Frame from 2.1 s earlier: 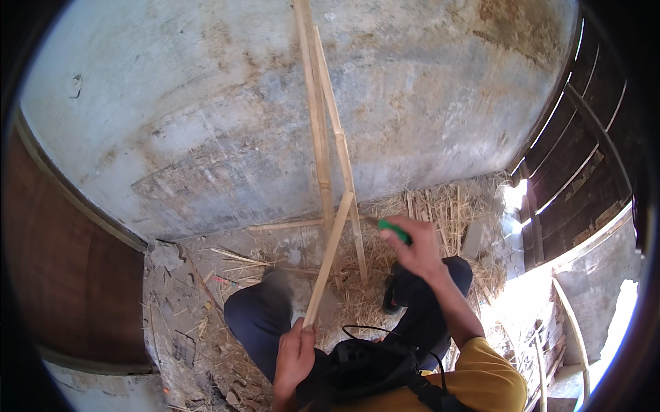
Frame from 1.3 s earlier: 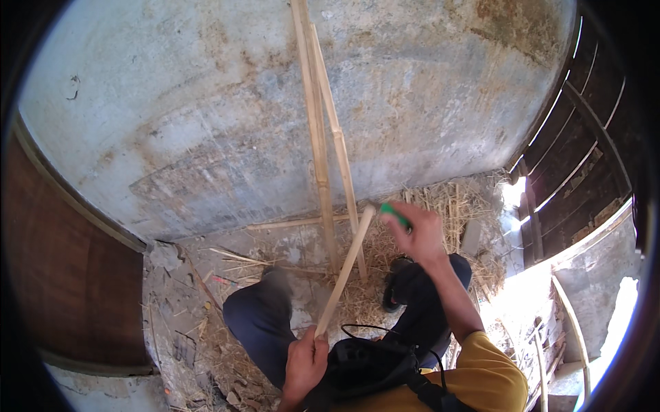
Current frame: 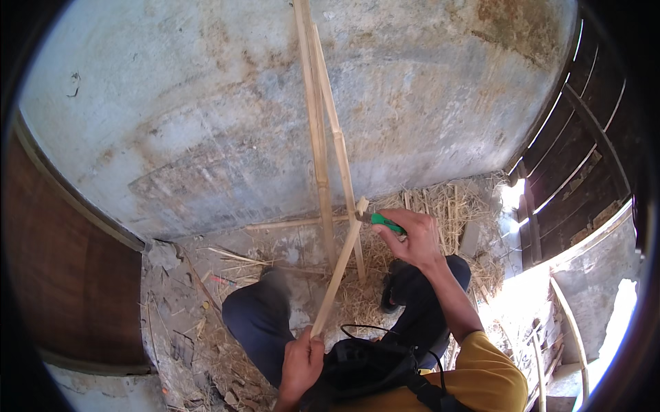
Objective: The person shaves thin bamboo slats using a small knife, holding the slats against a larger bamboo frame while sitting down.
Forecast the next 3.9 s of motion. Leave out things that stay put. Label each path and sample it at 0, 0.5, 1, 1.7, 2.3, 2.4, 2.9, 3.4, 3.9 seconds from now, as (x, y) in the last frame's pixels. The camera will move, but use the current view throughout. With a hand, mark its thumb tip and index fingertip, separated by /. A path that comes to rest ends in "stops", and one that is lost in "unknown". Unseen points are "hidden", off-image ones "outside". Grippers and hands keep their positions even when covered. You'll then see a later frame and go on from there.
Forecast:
short bamboo slat: (340, 266) (338, 259) (365, 248) (352, 211) (349, 212) (349, 211) (344, 219) (349, 234) (354, 213)
green utility knife: (381, 220) (388, 212) (415, 197) (350, 282) (347, 282) (348, 278) (353, 266) (385, 225) (352, 290)
left hand: (318, 336)/(320, 338) (313, 327)/(320, 329) (321, 323)/(330, 329) (310, 299)/(323, 319) (311, 298)/(321, 323) (311, 297)/(323, 320) (309, 305)/(320, 327) (314, 314)/(321, 328) (323, 313)/(321, 311)
right hand: (376, 226)/(381, 213) (375, 212)/(369, 212) (393, 199)/(389, 207) (353, 288)/(350, 271) (351, 288)/(348, 271) (352, 286)/(348, 269) (360, 268)/(357, 252) (385, 231)/(385, 220) (353, 295)/(350, 278)

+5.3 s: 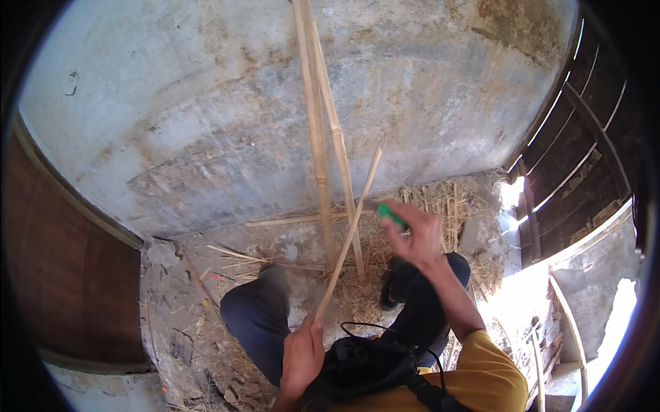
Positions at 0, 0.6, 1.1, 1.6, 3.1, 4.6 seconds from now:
short bamboo slat: (351, 233) (350, 217) (353, 214) (353, 215) (333, 236) (345, 206)
green utility knife: (388, 213) (358, 272) (352, 284) (356, 271) (414, 182) (347, 288)
left hand: (316, 319)/(316, 332) (314, 312)/(321, 322) (323, 312)/(322, 310) (318, 310)/(319, 319) (308, 320)/(307, 327) (318, 311)/(315, 312)
right hand: (380, 222)/(381, 208) (356, 277)/(355, 262) (353, 291)/(351, 275) (356, 279)/(357, 263) (410, 186)/(409, 182) (348, 296)/(340, 275)

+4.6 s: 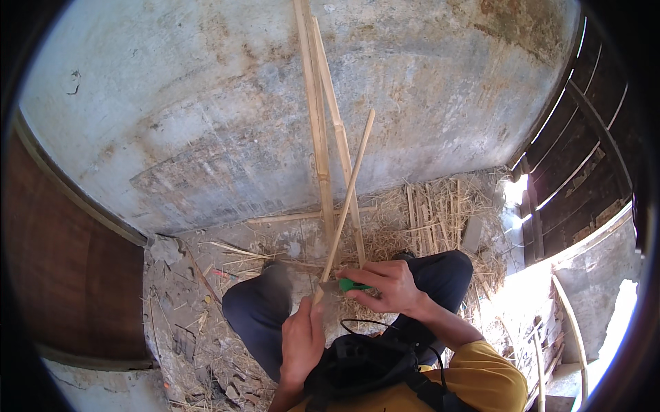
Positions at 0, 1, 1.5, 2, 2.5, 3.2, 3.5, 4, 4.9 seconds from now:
short bamboo slat: (348, 202) (341, 214) (341, 216) (347, 232) (347, 224) (351, 211) (349, 211) (344, 223) (340, 234)
green utility knife: (349, 284) (349, 273) (354, 262) (376, 222) (377, 222) (364, 263) (358, 266) (362, 249) (368, 227)
left hand: (319, 307)/(316, 308) (315, 309)/(312, 317) (315, 310)/(312, 320) (318, 319)/(315, 330) (316, 309)/(325, 317) (324, 306)/(324, 302) (326, 309)/(321, 300) (321, 316)/(315, 303) (319, 319)/(315, 321)
right hand: (349, 292)/(342, 271) (349, 281)/(345, 258) (354, 269)/(351, 249) (372, 231)/(371, 213) (374, 229)/(373, 213) (362, 271)/(360, 250) (358, 272)/(356, 253) (363, 258)/(361, 237) (367, 235)/(366, 217)

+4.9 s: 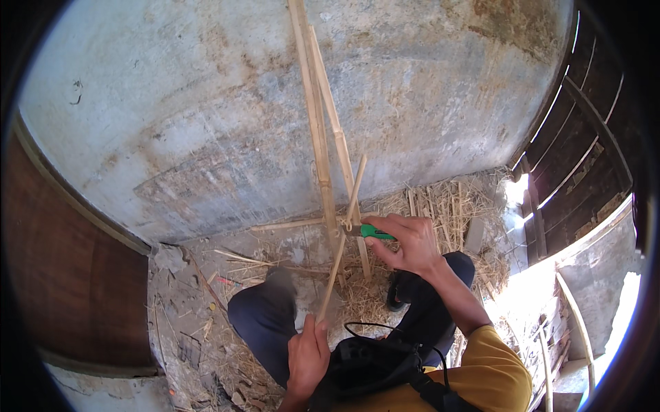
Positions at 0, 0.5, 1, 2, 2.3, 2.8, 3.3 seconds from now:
short bamboo slat: (342, 239) (352, 254) (345, 248) (367, 233) (365, 234) (352, 225) (350, 224)
green utility knife: (369, 231) (397, 180) (399, 201) (395, 208) (390, 211) (355, 275) (358, 269)
left hand: (323, 322)/(320, 325) (329, 334)/(324, 332) (317, 320)/(316, 331) (332, 297)/(345, 305) (334, 305)/(344, 309) (332, 296)/(340, 305) (331, 298)/(338, 307)
right hand: (369, 239)/(367, 221) (395, 183)/(395, 175) (397, 204)/(401, 199) (372, 215)/(358, 220) (376, 219)/(367, 217) (358, 281)/(359, 265) (361, 274)/(361, 260)

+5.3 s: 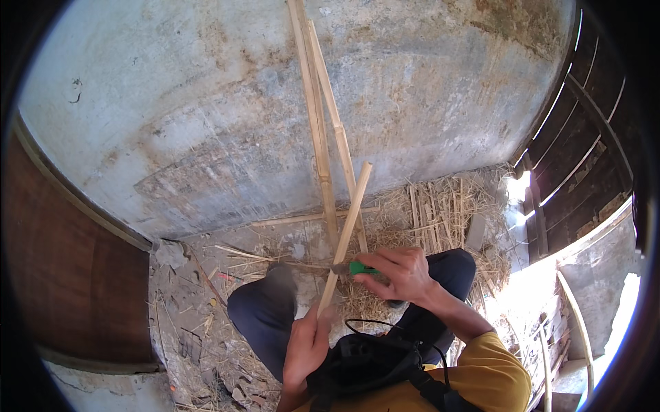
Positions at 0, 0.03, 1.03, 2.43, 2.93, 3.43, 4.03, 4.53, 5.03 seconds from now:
short bamboo slat: (346, 236) (346, 236) (352, 256) (354, 223) (352, 222) (351, 223) (350, 239) (352, 228) (350, 229)
green utility knife: (358, 268) (360, 264) (416, 194) (361, 279) (359, 278) (358, 277) (393, 235) (358, 280) (358, 275)
left hand: (326, 310)/(331, 319) (326, 311)/(331, 320) (331, 324)/(333, 329) (330, 302)/(336, 291) (328, 302)/(336, 294) (325, 305)/(333, 296) (326, 317)/(333, 307) (325, 309)/(334, 302) (324, 311)/(333, 304)
right hand: (359, 274)/(361, 258) (359, 273)/(361, 256) (406, 201)/(408, 193) (359, 287)/(361, 267) (359, 284)/(360, 264) (358, 282)/(359, 262) (381, 243)/(384, 227) (357, 288)/(357, 268) (358, 281)/(360, 261)

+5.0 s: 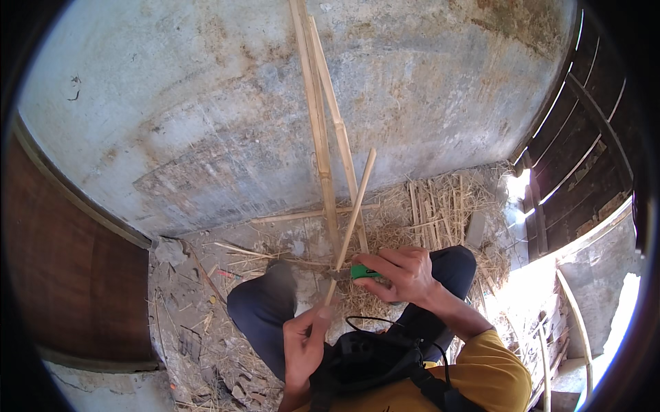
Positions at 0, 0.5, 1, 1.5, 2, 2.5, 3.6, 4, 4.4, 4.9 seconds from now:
short bamboo slat: (351, 226) (349, 242) (345, 250) (350, 251) (376, 246) (355, 215) (346, 203) (345, 209) (354, 232) (339, 216)
green utility knife: (359, 272) (376, 235) (383, 209) (414, 179) (419, 186) (394, 223) (350, 280) (357, 259) (393, 198) (351, 272)
left hand: (325, 308)/(333, 301) (322, 317)/(332, 312) (321, 324)/(328, 320) (321, 320)/(325, 336) (336, 315)/(347, 314) (319, 305)/(333, 304) (317, 303)/(334, 297) (316, 307)/(332, 302) (320, 322)/(325, 340) (311, 311)/(318, 331)
right hand: (359, 278)/(361, 258) (372, 242)/(375, 224) (380, 212)/(383, 199) (409, 181)/(402, 181) (403, 185)/(395, 195) (386, 232)/(383, 218) (352, 289)/(349, 267) (357, 269)/(358, 250) (387, 206)/(389, 190) (354, 279)/(352, 259)

